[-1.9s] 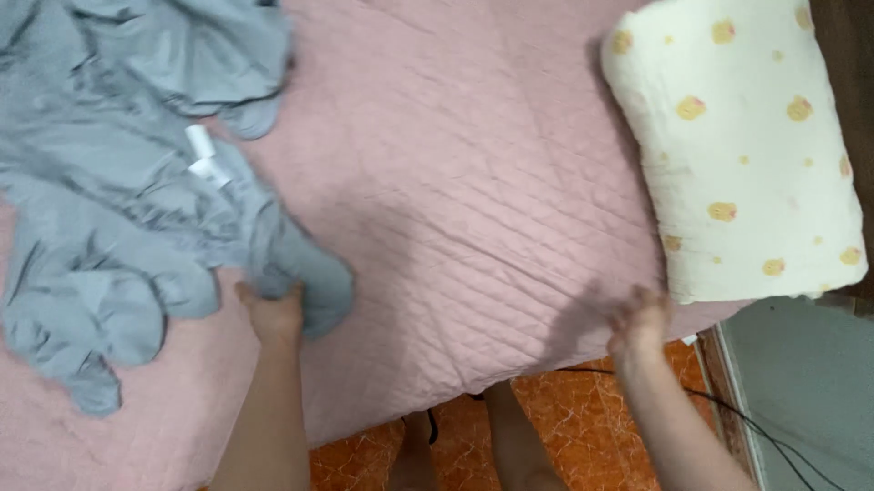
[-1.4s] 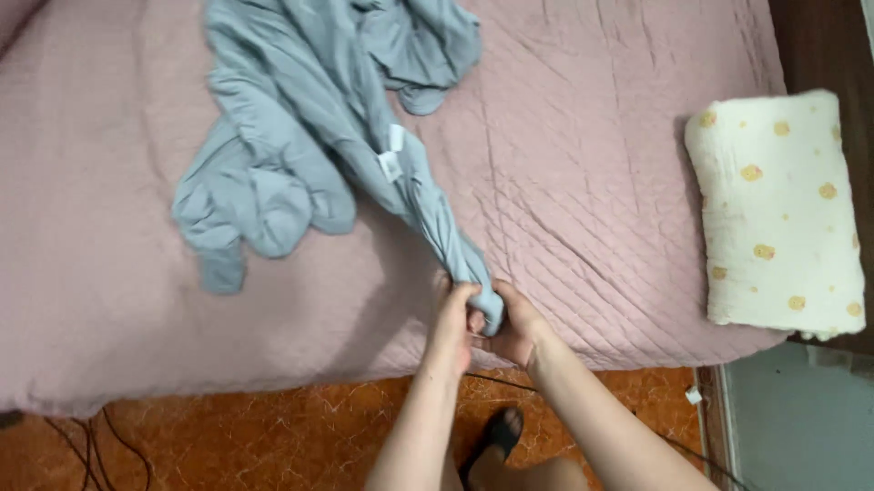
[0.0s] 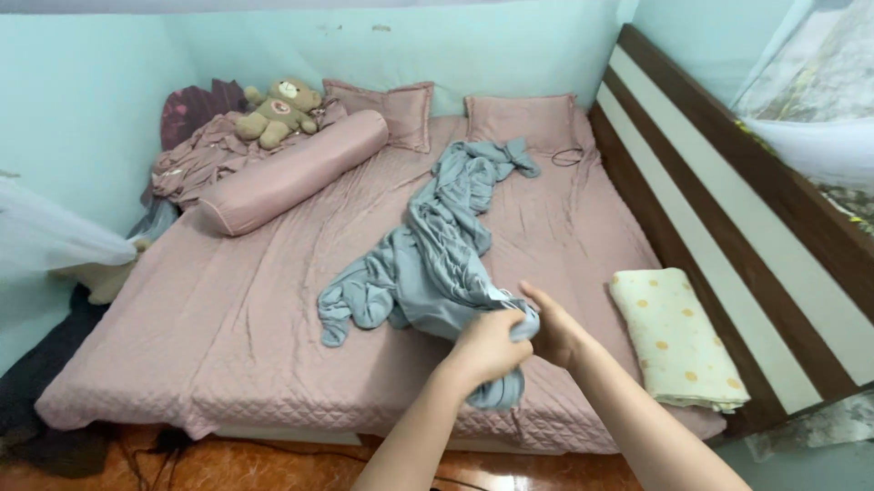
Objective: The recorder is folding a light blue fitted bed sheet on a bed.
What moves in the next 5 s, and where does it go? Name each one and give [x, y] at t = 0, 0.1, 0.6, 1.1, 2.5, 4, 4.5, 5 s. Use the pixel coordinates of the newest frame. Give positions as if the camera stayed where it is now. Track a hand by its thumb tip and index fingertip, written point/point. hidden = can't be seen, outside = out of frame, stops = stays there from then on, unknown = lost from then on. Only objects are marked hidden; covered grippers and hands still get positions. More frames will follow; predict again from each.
light blue fitted bed sheet: [437, 259] [434, 262] [407, 267] [430, 272] [445, 267] [433, 261] [457, 255] [436, 262]
left hand: [528, 351]/[529, 332] [519, 361]/[521, 348] [377, 340]/[401, 331] [367, 359]/[353, 348] [143, 314]/[149, 303] [401, 291]/[397, 271] [301, 231]/[289, 203] [425, 298]/[411, 285]
right hand: [525, 281]/[506, 309] [494, 308]/[491, 315] [473, 330]/[472, 307] [537, 307]/[535, 309] [700, 280]/[693, 285] [566, 258]/[562, 263] [619, 208]/[634, 208] [449, 328]/[460, 318]

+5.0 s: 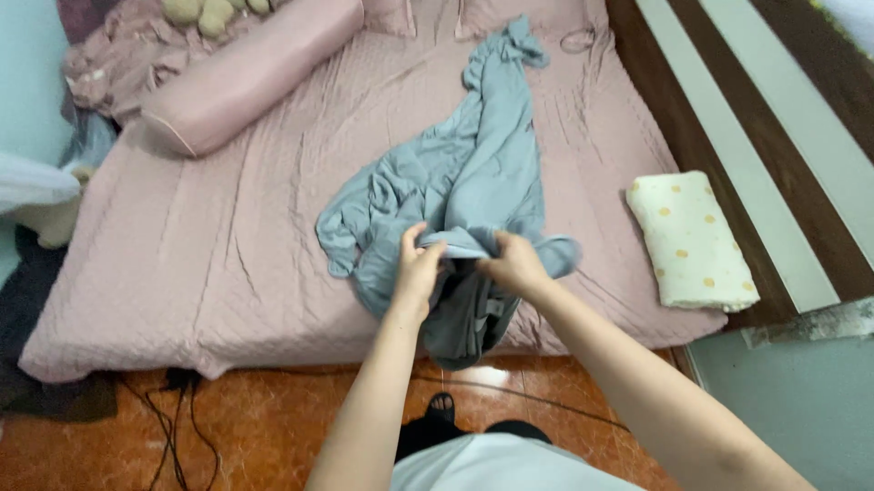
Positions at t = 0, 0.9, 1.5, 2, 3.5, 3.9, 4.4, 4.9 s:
light blue fitted bed sheet: [457, 198] [429, 183] [445, 127] [434, 127] [420, 162] [417, 166] [415, 166] [421, 173]
left hand: [446, 242]/[423, 224] [431, 219]/[431, 226] [466, 111]/[452, 127] [390, 167]/[395, 166] [455, 264]/[454, 239] [437, 199]/[429, 222] [451, 257]/[454, 241] [463, 251]/[443, 245]
right hand: [476, 271]/[484, 257] [474, 210]/[474, 206] [437, 155]/[443, 141] [503, 154]/[488, 154] [435, 232]/[438, 214] [459, 226]/[460, 235] [451, 224]/[453, 216] [473, 224]/[469, 246]

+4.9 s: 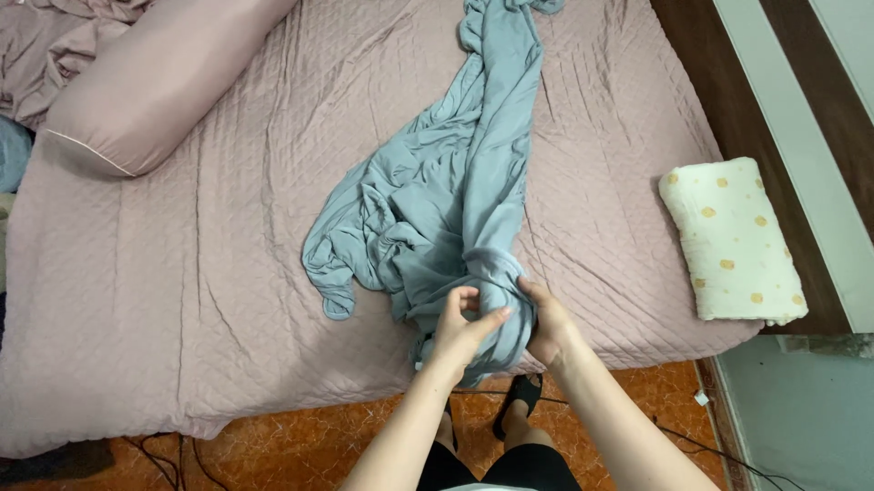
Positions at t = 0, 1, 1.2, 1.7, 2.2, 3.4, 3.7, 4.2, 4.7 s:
light blue fitted bed sheet: [444, 205] [452, 214] [454, 204] [440, 198] [438, 191] [458, 204] [440, 231] [419, 242] [399, 288]
left hand: [511, 308]/[480, 291] [351, 226]/[350, 219] [349, 122]/[345, 109] [469, 249]/[449, 237] [472, 302]/[465, 265] [385, 315]/[407, 306] [238, 461]/[266, 412] outside outside
right hand: [519, 273]/[508, 286] [543, 253]/[541, 248] [545, 232]/[538, 217] [475, 313]/[462, 277] [490, 281]/[486, 243] [466, 290]/[465, 278] [461, 219]/[453, 205] [521, 229]/[487, 227] [413, 253]/[386, 268]

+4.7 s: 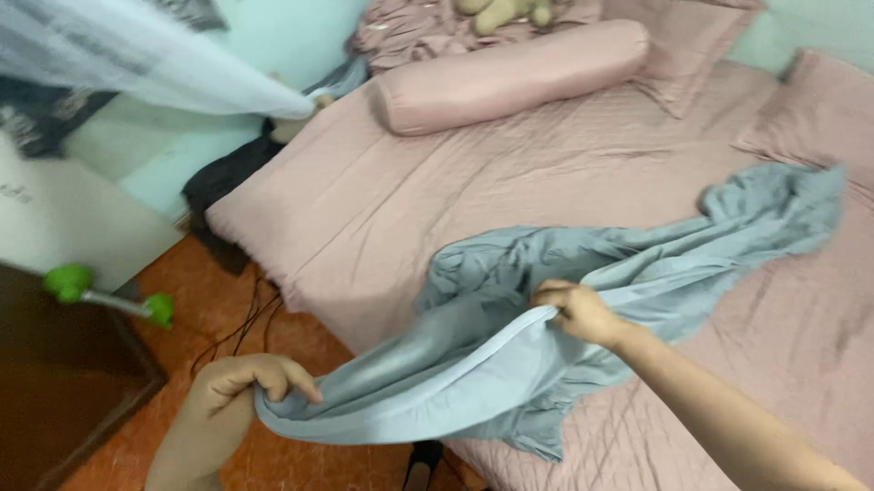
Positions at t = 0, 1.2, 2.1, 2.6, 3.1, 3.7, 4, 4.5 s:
light blue fitted bed sheet: [539, 321] [507, 327] [490, 335] [516, 312] [671, 110] [616, 272] [615, 275] [629, 285]
left hand: [274, 403]/[272, 405] [254, 451]/[276, 444] [226, 458]/[251, 453] [291, 302]/[310, 286] outside [517, 354]/[530, 323] [510, 349]/[527, 334] [498, 344]/[520, 336]
right hand: [562, 319]/[533, 309] [460, 344]/[418, 357] [422, 374]/[403, 373] [609, 250]/[603, 227] outside [523, 351]/[536, 329] [535, 362]/[546, 331] [711, 398]/[705, 382]

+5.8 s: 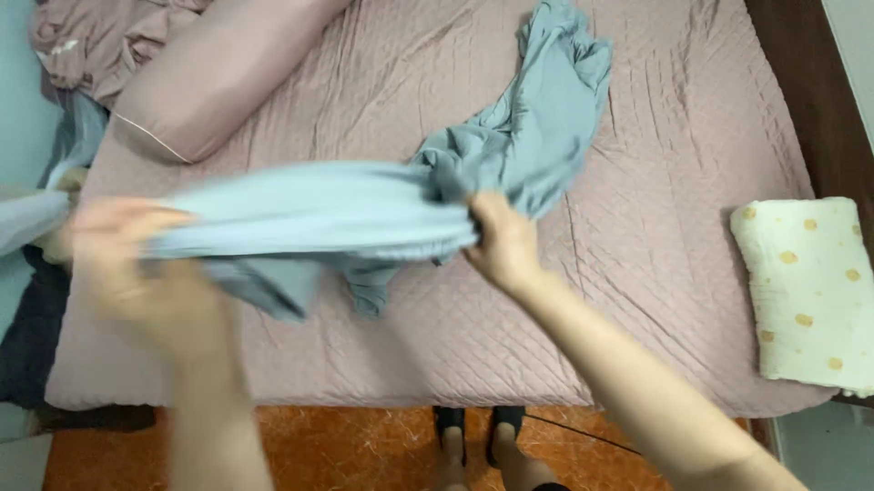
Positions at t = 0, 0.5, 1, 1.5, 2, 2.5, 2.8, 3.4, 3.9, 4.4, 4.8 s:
light blue fitted bed sheet: [437, 191] [443, 221] [463, 230] [485, 243] [486, 244] [476, 226] [484, 241] [506, 208] [510, 221] [517, 226] [537, 215]
left hand: [179, 224]/[189, 233] [286, 372]/[295, 337] [483, 333]/[470, 324] [510, 381]/[505, 355] [467, 314]/[474, 323] [508, 319]/[509, 304] [453, 310]/[455, 308] [583, 349]/[570, 328] [493, 303]/[492, 297] [417, 195]/[388, 192] [586, 306]/[575, 281]
right hand: [459, 232]/[462, 211] [476, 290]/[477, 295] [453, 402]/[433, 393] [525, 274]/[527, 283] [527, 347]/[530, 290] [579, 287]/[547, 290] [598, 265]/[586, 267] [576, 293]/[595, 289] [567, 344]/[563, 336] [616, 305]/[636, 318] [553, 339]/[560, 320]

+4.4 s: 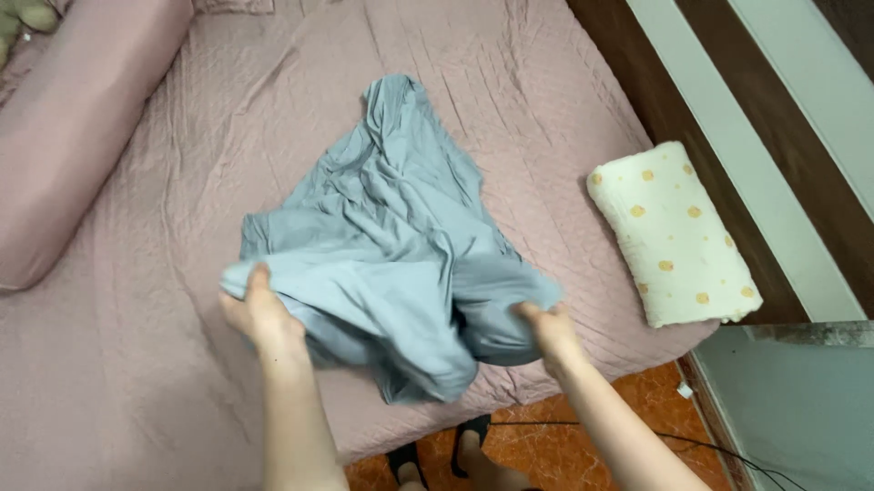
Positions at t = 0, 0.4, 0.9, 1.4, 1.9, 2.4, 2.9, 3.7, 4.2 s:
light blue fitted bed sheet: [396, 259] [411, 244] [410, 256] [388, 263] [385, 259] [390, 257] [376, 262] [373, 276] [367, 272]
left hand: [280, 259]/[247, 264] [480, 320]/[465, 295] [475, 398]/[477, 364] [439, 340]/[437, 336] [474, 338]/[450, 309] [489, 364]/[483, 338] [435, 313]/[436, 311] [449, 341]/[441, 299] [448, 360]/[454, 328]
right hand: [506, 306]/[528, 307] [461, 362]/[463, 337] [549, 282]/[549, 277] [479, 356]/[466, 311] [492, 300]/[468, 320] [469, 320]/[478, 272] [465, 353]/[462, 299] [459, 326]/[458, 308] [460, 318]/[456, 329]

